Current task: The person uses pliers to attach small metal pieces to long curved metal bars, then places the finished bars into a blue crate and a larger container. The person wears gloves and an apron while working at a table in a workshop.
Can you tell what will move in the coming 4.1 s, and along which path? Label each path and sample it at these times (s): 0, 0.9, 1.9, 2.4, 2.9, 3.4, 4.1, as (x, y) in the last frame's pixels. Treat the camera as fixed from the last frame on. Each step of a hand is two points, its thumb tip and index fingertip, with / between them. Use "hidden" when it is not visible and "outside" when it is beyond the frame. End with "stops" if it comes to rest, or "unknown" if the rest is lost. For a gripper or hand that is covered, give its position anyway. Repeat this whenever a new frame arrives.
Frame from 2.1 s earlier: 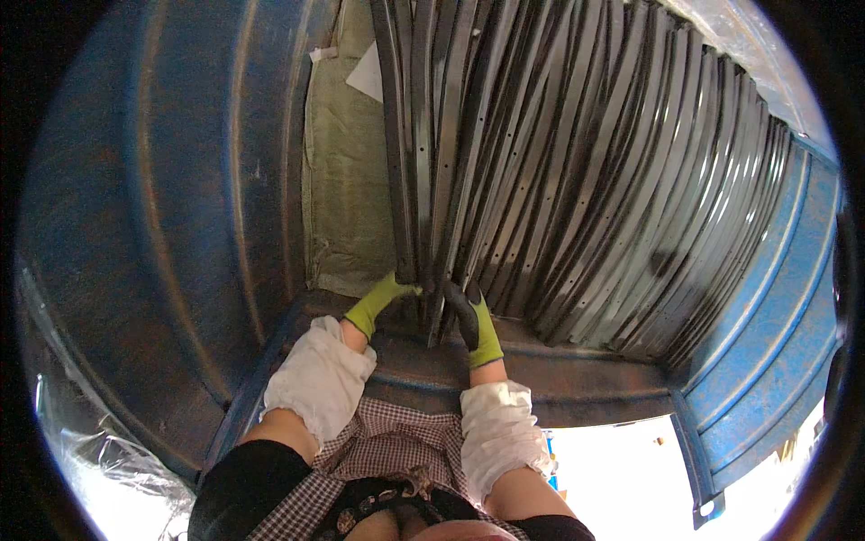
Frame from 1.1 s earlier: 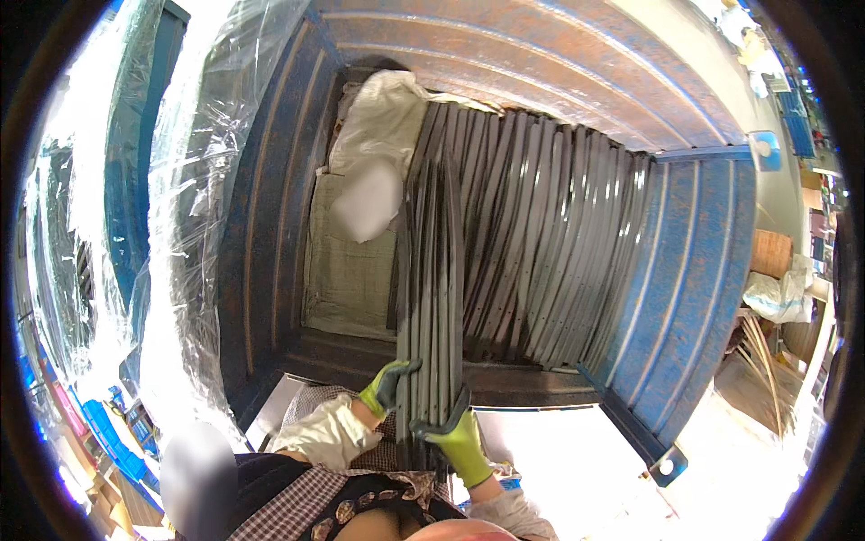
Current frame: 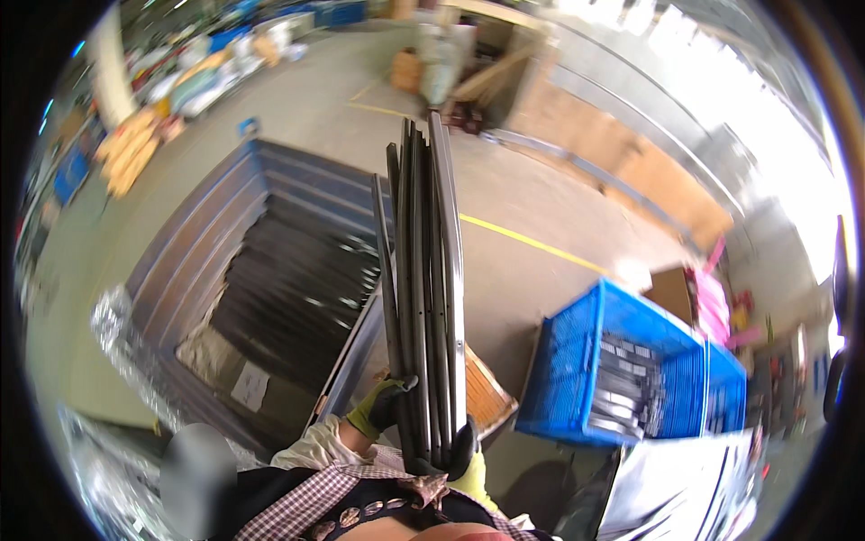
bundle of curved dark metal bars: (426, 284) outside (686, 520) (666, 489) (666, 489) hidden hidden
left hand: (409, 377)/(422, 371) outside (625, 516)/(639, 490) (551, 468)/(550, 455) (342, 403)/(337, 399) (301, 377)/(304, 380) (347, 327)/(349, 330)
right hand: (418, 457)/(470, 420) outside (614, 533)/(629, 540) (617, 495)/(634, 493) (410, 389)/(420, 362) (380, 305)/(386, 288) (373, 286)/(382, 284)

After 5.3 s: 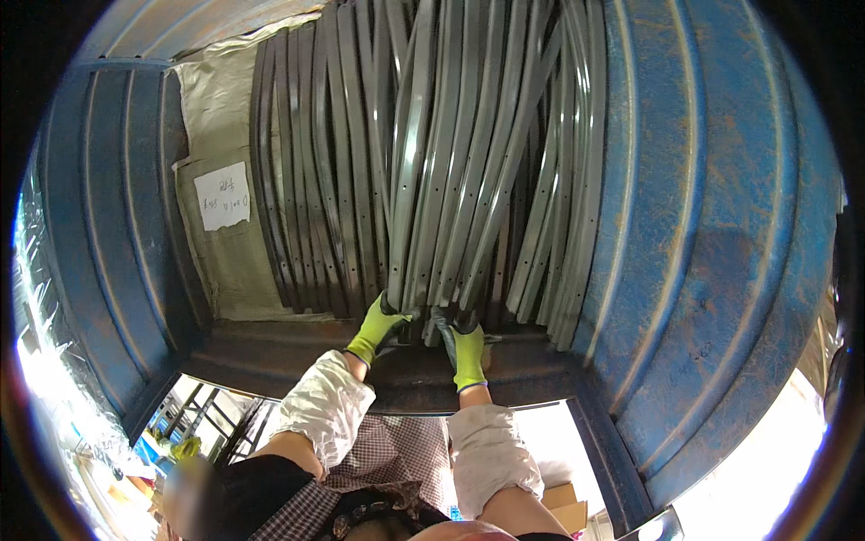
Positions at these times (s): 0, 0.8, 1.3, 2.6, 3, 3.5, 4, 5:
bundle of curved dark metal bars: (453, 156) (447, 181) (439, 177) (377, 304) (386, 232) (402, 186) (326, 310) (363, 506)
left hand: (413, 315)/(400, 287) (369, 367)/(385, 317) (336, 264)/(368, 242) (349, 436)/(364, 399) (358, 335)/(379, 299) (353, 246)/(373, 236) (302, 424)/(329, 418) (254, 524)/(274, 524)
right hand: (441, 321)/(459, 311) (483, 347)/(462, 333) (518, 237)/(508, 209) (384, 450)/(400, 418) (405, 357)/(412, 327) (400, 285)/(387, 269) (335, 475)/(376, 440) outside

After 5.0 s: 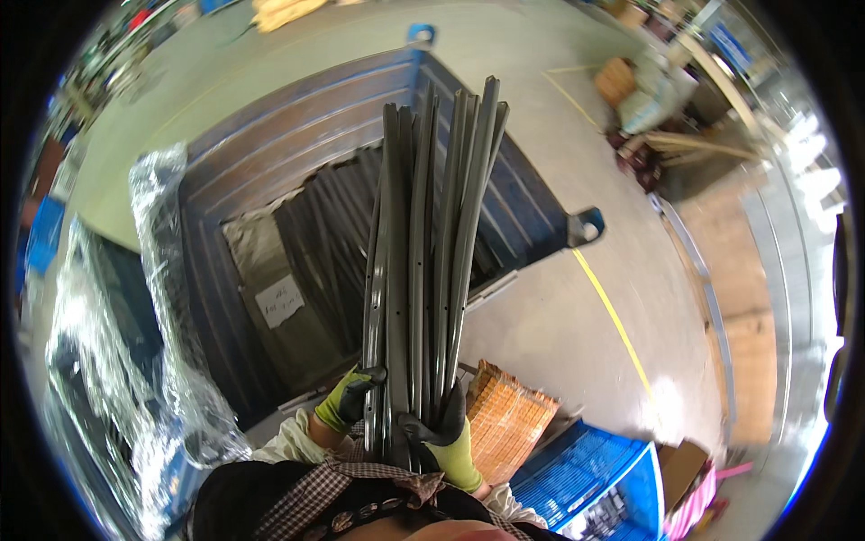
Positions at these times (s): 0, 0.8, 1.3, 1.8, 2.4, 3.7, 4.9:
bundle of curved dark metal bars: (422, 270) outside outside outside outside hidden hidden
left hand: (371, 375)/(386, 373) outside outside outside outside (380, 530)/(387, 505) (350, 330)/(343, 320)
right hand: (402, 419)/(446, 378) outside outside outside outside outside (484, 284)/(495, 273)

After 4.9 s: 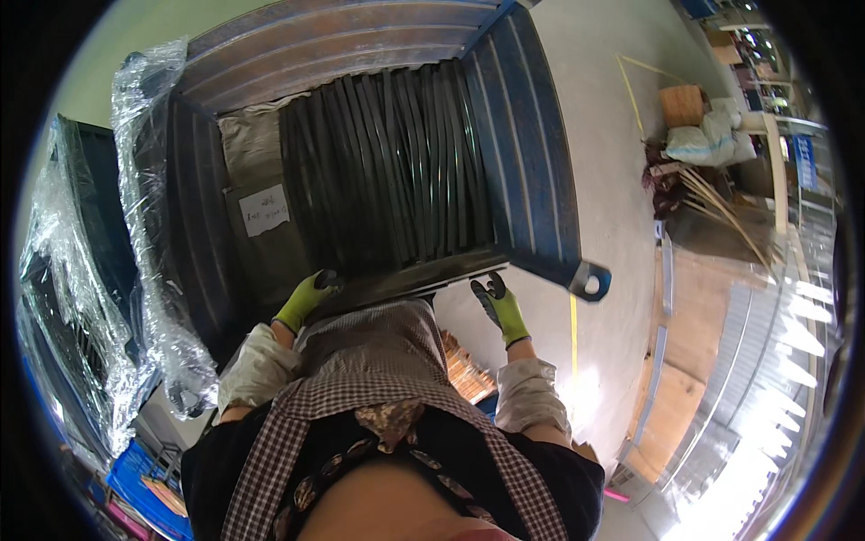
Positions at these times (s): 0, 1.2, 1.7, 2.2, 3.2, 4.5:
bundle of curved dark metal bars: hidden (431, 166) (429, 172) (431, 176) (425, 175) (435, 209)
left hand: (331, 288)/(327, 271) (415, 235)/(397, 213) (421, 237)/(388, 221) (418, 241)/(393, 224) (422, 232)/(413, 223) (442, 275)/(435, 258)
right hand: (475, 287)/(488, 273) (445, 239)/(466, 224) (444, 222)/(470, 210) (446, 219)/(445, 217) (445, 215)/(436, 218) (458, 270)/(455, 261)

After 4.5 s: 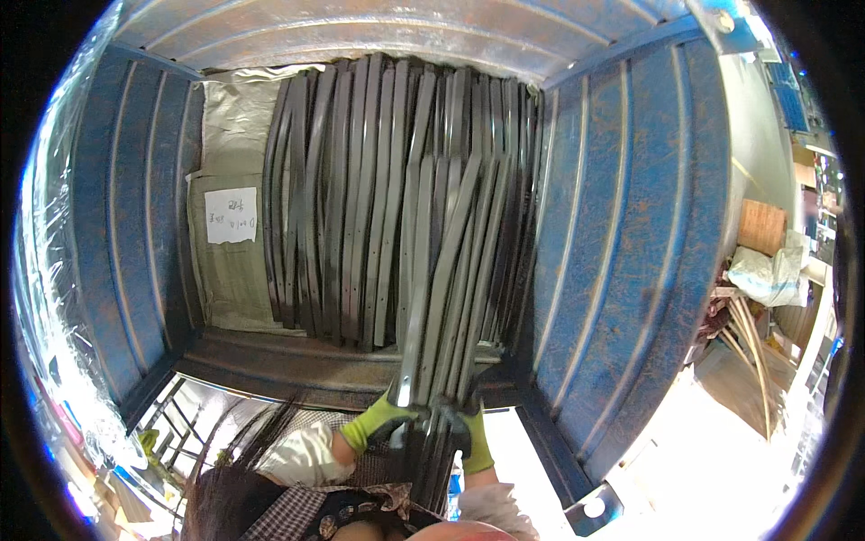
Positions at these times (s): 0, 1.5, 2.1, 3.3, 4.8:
bundle of curved dark metal bars: (446, 304) outside outside outside hidden
left hand: (417, 414)/(420, 380) outside outside outside (346, 472)/(357, 467)
right hand: (445, 402)/(448, 382) outside outside (219, 539)/outside (198, 530)/(196, 529)

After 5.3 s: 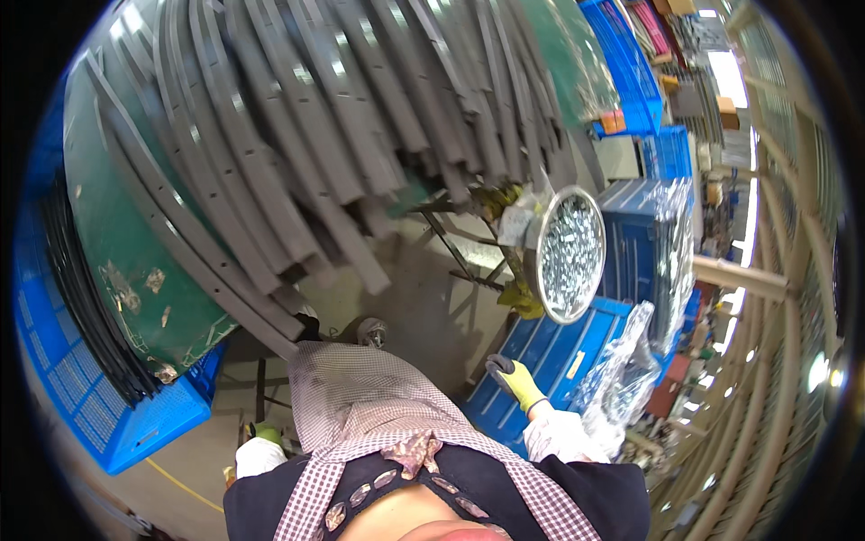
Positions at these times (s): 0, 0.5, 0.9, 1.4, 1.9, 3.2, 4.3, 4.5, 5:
steel bowl of small metal clips: (570, 254) (570, 254) (570, 254) (562, 251) (518, 272) (504, 289) stops
metal stand wrapped in yellow tape: (493, 243) (493, 243) (493, 243) (456, 197) (416, 191) (408, 228) stops
left hand: (286, 457)/(275, 449) (282, 359)/(277, 351) (211, 357)/(202, 346) (156, 217)/(136, 187) (206, 177)/(174, 146) (222, 114)/(196, 76) (264, 115)/(232, 72) (239, 145)/(227, 101) (243, 227)/(276, 196)
right hand: (489, 368)/(492, 364) (498, 349)/(485, 352) (505, 285)/(482, 271) (500, 255)/(488, 233) (468, 243)/(453, 220) outside (510, 305)/(526, 295) (489, 306)/(506, 300) (486, 310)/(494, 312)

